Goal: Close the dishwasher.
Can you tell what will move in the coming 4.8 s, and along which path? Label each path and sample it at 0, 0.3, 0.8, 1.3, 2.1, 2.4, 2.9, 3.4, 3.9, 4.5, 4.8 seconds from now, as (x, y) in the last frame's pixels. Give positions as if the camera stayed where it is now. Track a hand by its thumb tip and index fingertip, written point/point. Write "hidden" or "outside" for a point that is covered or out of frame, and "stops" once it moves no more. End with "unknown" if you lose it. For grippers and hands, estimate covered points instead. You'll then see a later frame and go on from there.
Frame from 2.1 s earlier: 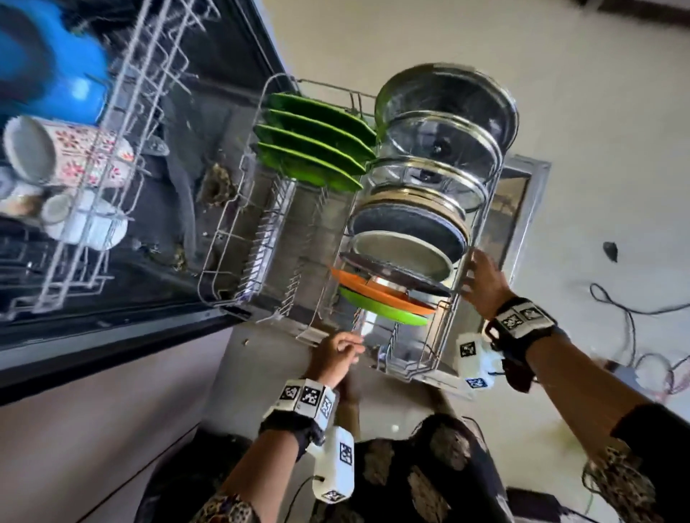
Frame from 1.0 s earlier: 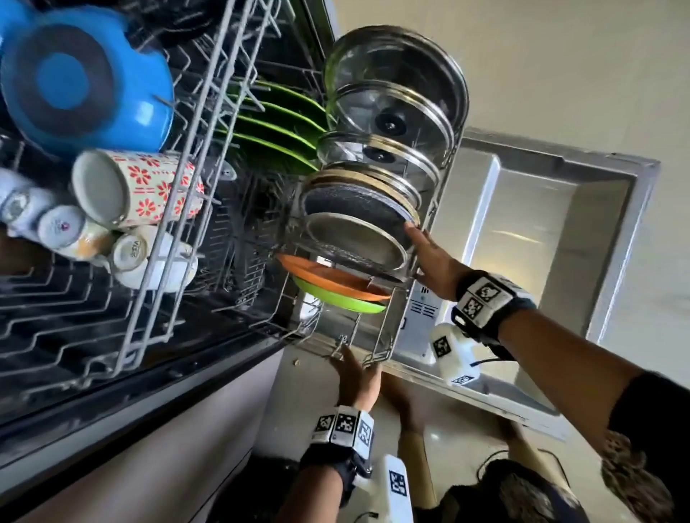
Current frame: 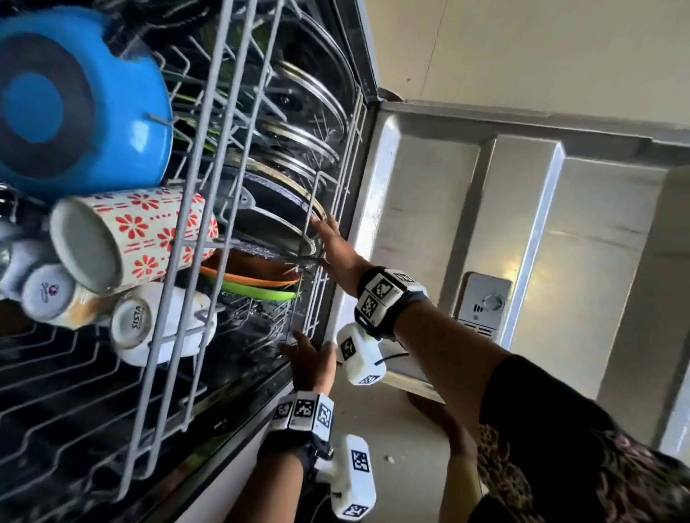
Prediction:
wire dishwasher rack with plates and lids: (253, 210) (260, 216) (288, 221) (288, 221) (288, 221) (288, 221) (288, 221) (288, 221) (288, 221) hidden hidden
stainless steel dishwasher door: (528, 264) (528, 264) (528, 264) (528, 264) (528, 264) (523, 270) (602, 274) outside outside hidden hidden
left hand: (324, 344)/(294, 335) (340, 343)/(293, 333) (477, 403)/(470, 408) (627, 497)/(613, 477) (680, 446)/(688, 452) (642, 452)/(654, 417) outside outside unknown
right hand: (312, 218)/(323, 216) (324, 219)/(324, 221) (601, 404)/(602, 414) outside outside outside/(686, 263) outside outside unknown

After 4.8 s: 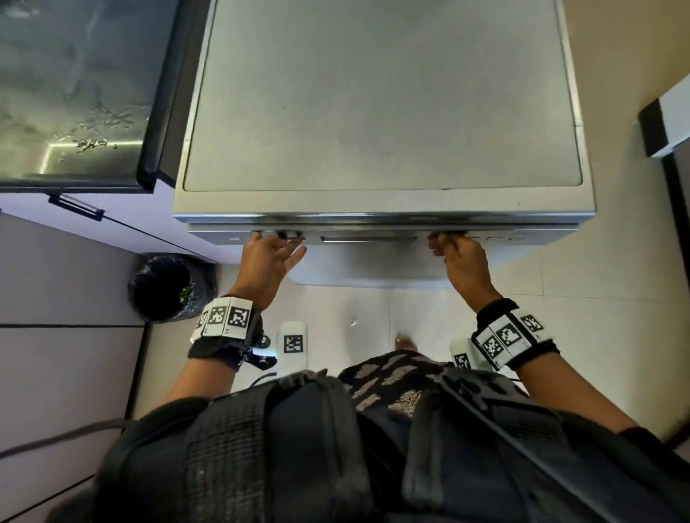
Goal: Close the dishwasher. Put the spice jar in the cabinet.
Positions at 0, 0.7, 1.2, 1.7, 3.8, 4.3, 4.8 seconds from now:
stainless steel dishwasher door: (383, 248) (375, 246) (374, 249) (361, 260) hidden hidden hidden
left hand: (282, 247)/(278, 231) (276, 235)/(283, 238) (304, 256)/(286, 223) (186, 297)/(200, 288) unknown
right hand: (443, 233)/(432, 244) (442, 230)/(432, 236) (423, 250)/(428, 232) (267, 244)/(267, 253) unknown

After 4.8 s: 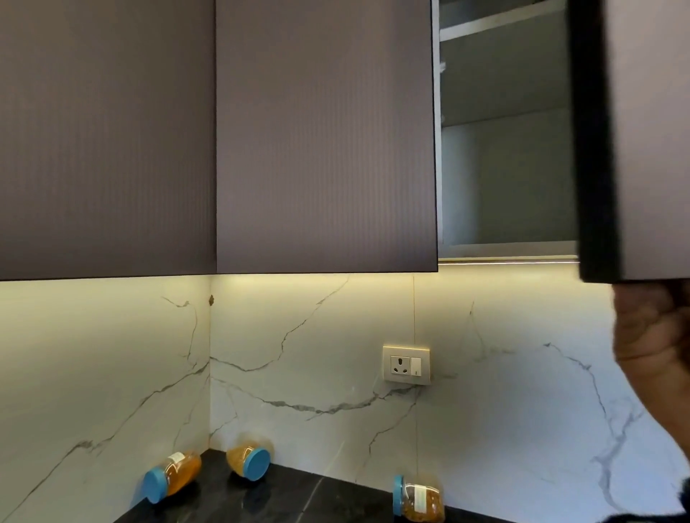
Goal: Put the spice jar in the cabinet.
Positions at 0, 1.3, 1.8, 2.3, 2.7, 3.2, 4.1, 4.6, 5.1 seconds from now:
blue-lidded jar of brown spice: (418, 500) (418, 500) (418, 500) (416, 500) (411, 500) outside outside (392, 500) (515, 258)
blue-lidded salt jar: outside outside outside outside outside outside outside outside (279, 384)

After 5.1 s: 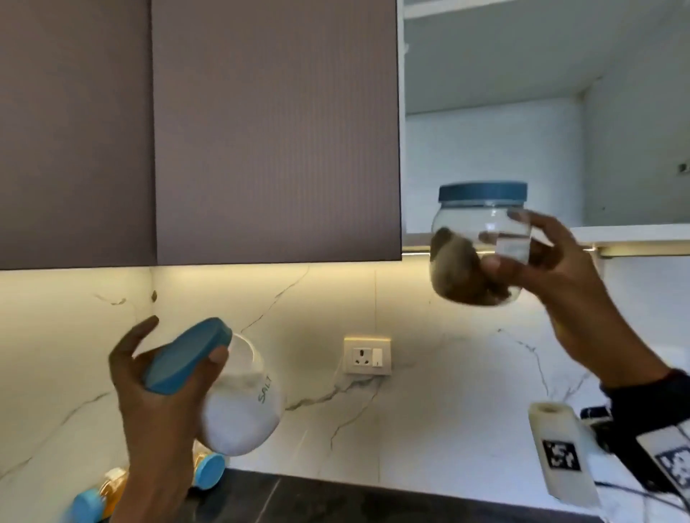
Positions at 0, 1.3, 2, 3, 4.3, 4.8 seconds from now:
blue-lidded jar of brown spice: (480, 245) (429, 203) (432, 204) (432, 204) (432, 204) hidden
blue-lidded salt jar: (229, 390) (294, 382) (340, 382) (502, 189) (493, 201) hidden
left hand: (237, 359)/(154, 320) (297, 380)/(238, 299) (335, 366)/(296, 291) (366, 391)/(373, 382) (359, 430)/(376, 435) outside
right hand: (504, 278)/(505, 213) (431, 209)/(449, 186) (331, 434)/(342, 331) (479, 196)/(535, 166) (465, 223)/(463, 231) (297, 457)/(303, 470)

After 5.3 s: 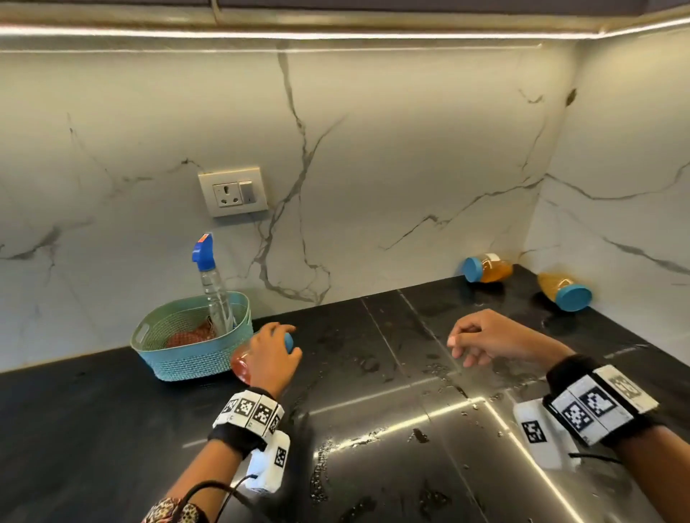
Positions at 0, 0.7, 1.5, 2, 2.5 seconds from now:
blue-lidded jar of red chilli powder: (257, 357) (353, 297) (454, 233) (464, 232) (474, 232)
blue-lidded jar of yellow coriander powder: (564, 290) (564, 290) (558, 281) (556, 285) (587, 339)
left hand: (300, 350)/(297, 332) (346, 312)/(329, 304) (425, 256)/(439, 264) unknown
right hand: (451, 340)/(452, 348) (487, 357)/(486, 364) (563, 299)/(583, 288) (556, 296)/(578, 283) (561, 310)/(592, 310)

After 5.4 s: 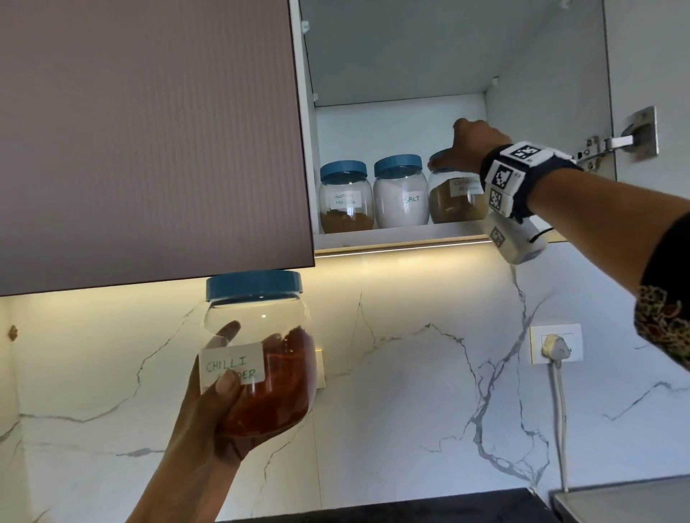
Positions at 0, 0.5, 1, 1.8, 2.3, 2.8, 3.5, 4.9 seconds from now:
blue-lidded jar of red chilli powder: hidden (291, 349) (368, 294) (532, 171) (530, 173) (520, 178) (513, 183) hidden
right hand: (431, 165)/(459, 140) (369, 194)/(378, 192) (346, 257)/(367, 231) (519, 152)/(526, 132) (522, 143)/(522, 139) (507, 155)/(515, 141) (495, 164)/(497, 147) outside

